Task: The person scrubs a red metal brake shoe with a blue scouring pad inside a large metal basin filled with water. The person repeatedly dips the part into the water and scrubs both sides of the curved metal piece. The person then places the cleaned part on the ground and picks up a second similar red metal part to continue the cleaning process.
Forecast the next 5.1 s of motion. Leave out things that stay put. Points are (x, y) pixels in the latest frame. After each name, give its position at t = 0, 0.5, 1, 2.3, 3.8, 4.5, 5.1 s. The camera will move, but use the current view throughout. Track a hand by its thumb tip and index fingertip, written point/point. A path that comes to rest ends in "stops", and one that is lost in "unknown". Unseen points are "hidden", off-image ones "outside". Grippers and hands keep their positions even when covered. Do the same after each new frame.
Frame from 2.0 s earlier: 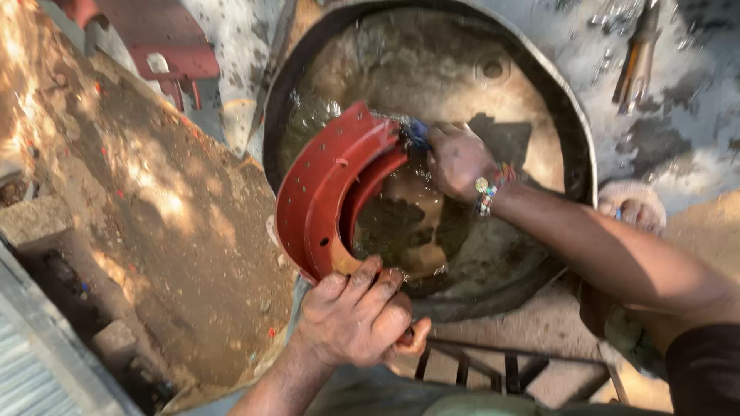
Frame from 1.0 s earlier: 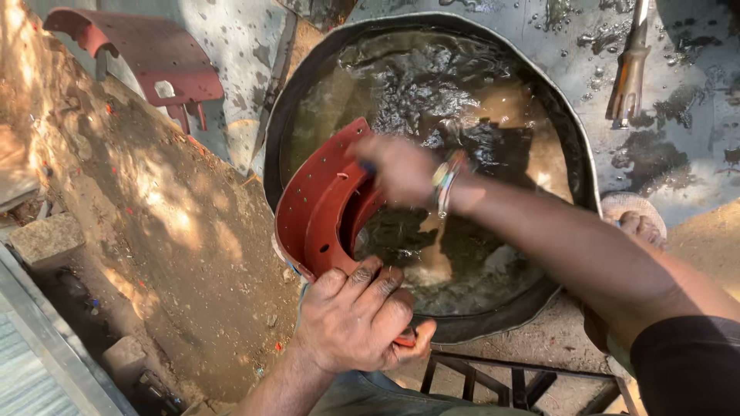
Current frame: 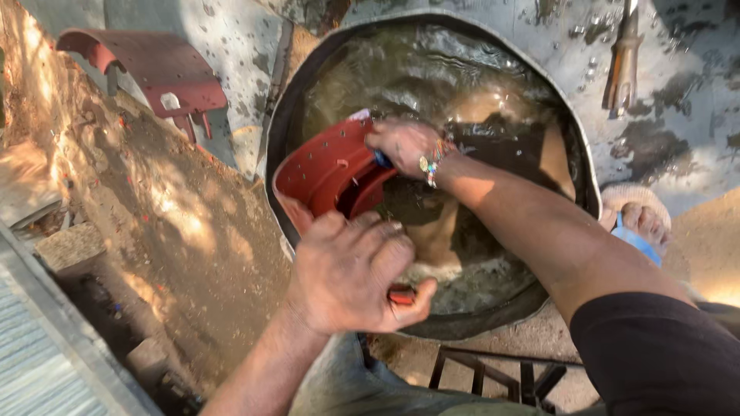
red metal brake shoe with sticker: (326, 185) (359, 181) (355, 186) (327, 213) (352, 230) (356, 199) (347, 190)
blue scouring pad: (380, 156) (361, 161) (340, 168) (335, 185) (439, 187) (472, 117) hidden
left hand: (430, 274)/(398, 247) (405, 214)/(363, 188) (345, 192)/(339, 165) (290, 157)/(290, 159) (374, 136)/(352, 149) (278, 98)/(268, 99) (307, 200)/(330, 203)
right hand: (390, 149)/(375, 142) (433, 149)/(421, 129) (360, 175)/(356, 159) (355, 180)/(355, 178) (426, 171)/(424, 171) (400, 131)/(448, 100) (351, 162)/(364, 142)

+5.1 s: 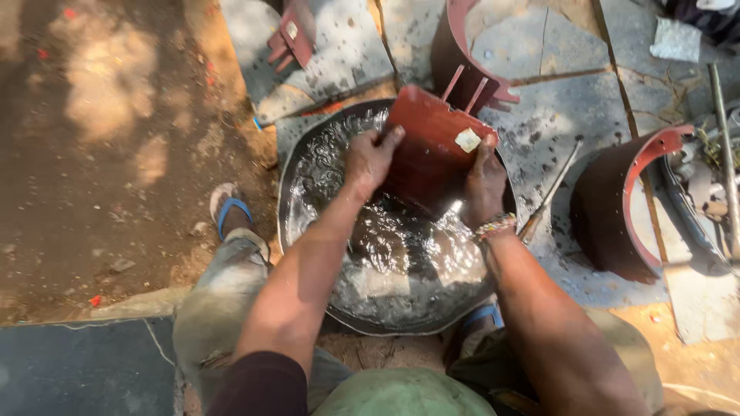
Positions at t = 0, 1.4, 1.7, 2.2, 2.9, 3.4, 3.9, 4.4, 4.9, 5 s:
red metal brake shoe with sticker: (434, 150) (407, 197) (404, 191) (404, 175) (406, 184) (414, 183) (420, 186) (427, 181) stops
blue scouring pad: hidden hidden hidden hidden (418, 156) (435, 178) (451, 200) (476, 211) (489, 201) (491, 202)
left hand: (401, 132)/(394, 149) (352, 169)/(377, 169) (370, 172)/(380, 175) (388, 178)/(384, 178) (378, 172)/(385, 172) (362, 165)/(392, 169) (393, 170)/(415, 175) (422, 186)/(428, 184) (425, 190)/(428, 185) (428, 189)/(429, 186)
right hand: (487, 136)/(466, 137) (391, 157)/(385, 146) (470, 146)/(472, 135) (434, 220)/(433, 206) (424, 164)/(421, 147) (393, 217)/(375, 184) (453, 215)/(475, 194) (481, 213)/(477, 212) (489, 209)/(498, 202) (493, 206)/(497, 201)

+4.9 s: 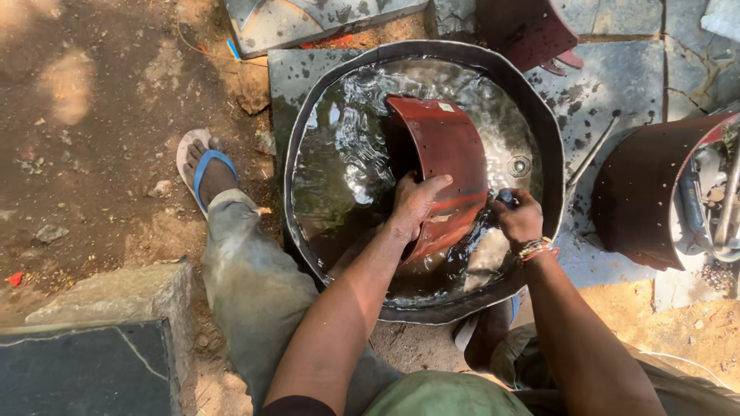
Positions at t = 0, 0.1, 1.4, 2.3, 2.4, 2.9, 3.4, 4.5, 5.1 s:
red metal brake shoe with sticker: (445, 168) (446, 167) (391, 187) outside outside outside outside outside hidden
red metal brake shoe: (642, 194) (642, 194) (642, 194) (642, 194) (642, 194) (642, 194) (642, 194) (620, 205) (633, 188)
left hand: (446, 181)/(443, 174) (447, 181)/(442, 174) (418, 158)/(411, 161) outside outside outside outside (351, 179)/(357, 179) (394, 200)/(392, 198)
right hand: (493, 202)/(502, 195) (498, 199)/(501, 194) (575, 86)/(621, 101) (553, 102)/(592, 111) (548, 104)/(588, 112) (546, 102)/(585, 112) (561, 111)/(601, 128) (607, 211)/(611, 223) (635, 237)/(637, 207)

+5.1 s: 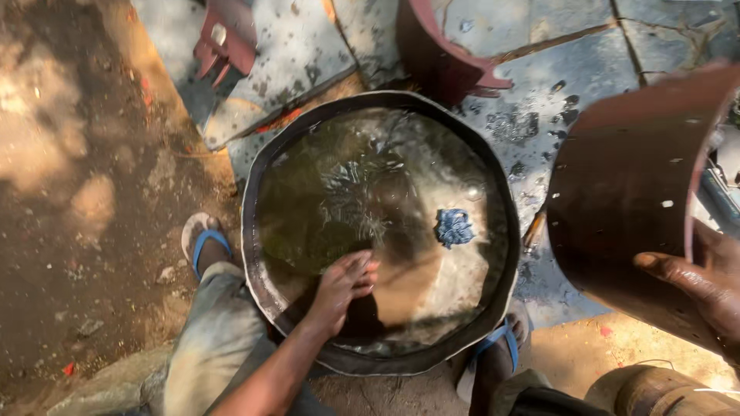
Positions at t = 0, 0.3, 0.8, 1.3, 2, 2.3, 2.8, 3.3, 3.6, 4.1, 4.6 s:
red metal brake shoe: (636, 196) (452, 200) (384, 199) (375, 232) (384, 248) (381, 238) (377, 195) (390, 237) (400, 248) (404, 243) (406, 242)
blue scouring pad: (453, 228) (453, 228) (453, 228) (427, 211) (420, 171) (366, 146) (352, 197) (376, 155) (365, 174) (363, 186) (393, 188)
left hand: (362, 257)/(370, 251) (390, 230)/(401, 217) (367, 229)/(369, 220) (355, 224)/(354, 209) (330, 216)/(349, 205) (335, 209)/(348, 199) (330, 206)/(348, 201) (337, 209)/(360, 203) (345, 215)/(365, 210) (347, 210)/(362, 204) (347, 212)/(366, 208)
right hand: (642, 261)/(645, 219) (458, 259)/(456, 228) (363, 262)/(382, 231) (442, 221)/(430, 199) (428, 180)/(423, 169) (360, 199)/(364, 179) (360, 221)/(363, 217) (400, 136)/(400, 128) (374, 195)/(372, 181) (382, 203)/(377, 190) (400, 183)/(402, 185)

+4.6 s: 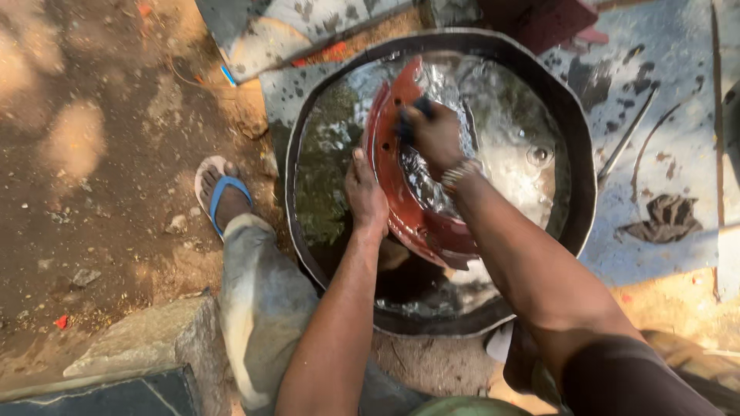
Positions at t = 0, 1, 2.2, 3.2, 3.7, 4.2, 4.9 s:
red metal brake shoe: (393, 185) (391, 183) (375, 168) (385, 184) (381, 194) (372, 170) (370, 178)
blue scouring pad: (412, 118) (407, 94) (388, 185) (384, 137) hidden hidden hidden
left hand: (355, 148)/(372, 145) (353, 149)/(372, 139) (339, 156)/(368, 145) (357, 148)/(363, 136) (356, 151)/(362, 146) (357, 152)/(361, 149) (347, 149)/(352, 147)
right hand: (411, 115)/(411, 117) (405, 121)/(407, 106) (381, 184)/(384, 166) (391, 167)/(383, 145) (379, 160)/(374, 149) (392, 195)/(378, 181) (429, 156)/(414, 140)

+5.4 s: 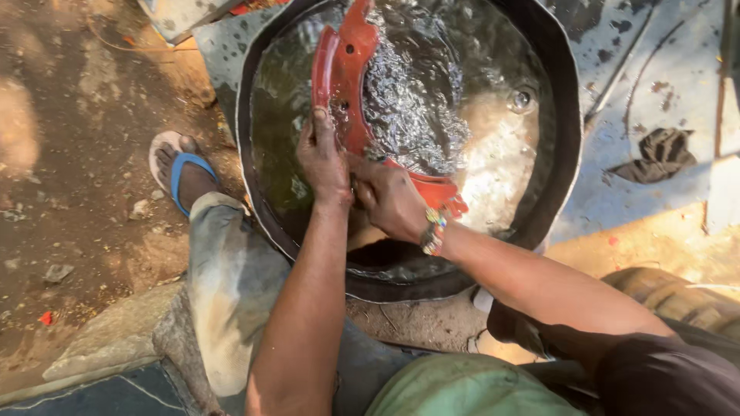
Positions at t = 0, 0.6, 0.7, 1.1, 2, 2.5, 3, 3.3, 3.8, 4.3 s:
red metal brake shoe: (350, 127) (360, 152) (355, 151) (359, 143) (357, 135) (352, 128) (355, 122) (357, 133) (363, 131) (366, 133)
blue scouring pad: hidden (394, 125) (367, 129) (364, 82) outside (372, 20) outside (376, 85) (416, 76) (389, 55)
left hand: (316, 116)/(332, 110) (326, 118)/(336, 108) (323, 118)/(334, 109) (338, 115)/(334, 104) (339, 113)/(334, 102) (332, 109)/(331, 99) (338, 102)/(339, 99) (339, 105)/(338, 97) (342, 98)/(340, 91) (346, 101)/(342, 91)
right hand: (365, 185)/(346, 155) (401, 126)/(397, 119) (378, 133)/(374, 125) (409, 122)/(406, 96) outside (354, 44)/(360, 13) (364, 5)/outside (390, 81)/(384, 57) (427, 106)/(421, 78) (408, 37)/(403, 21)

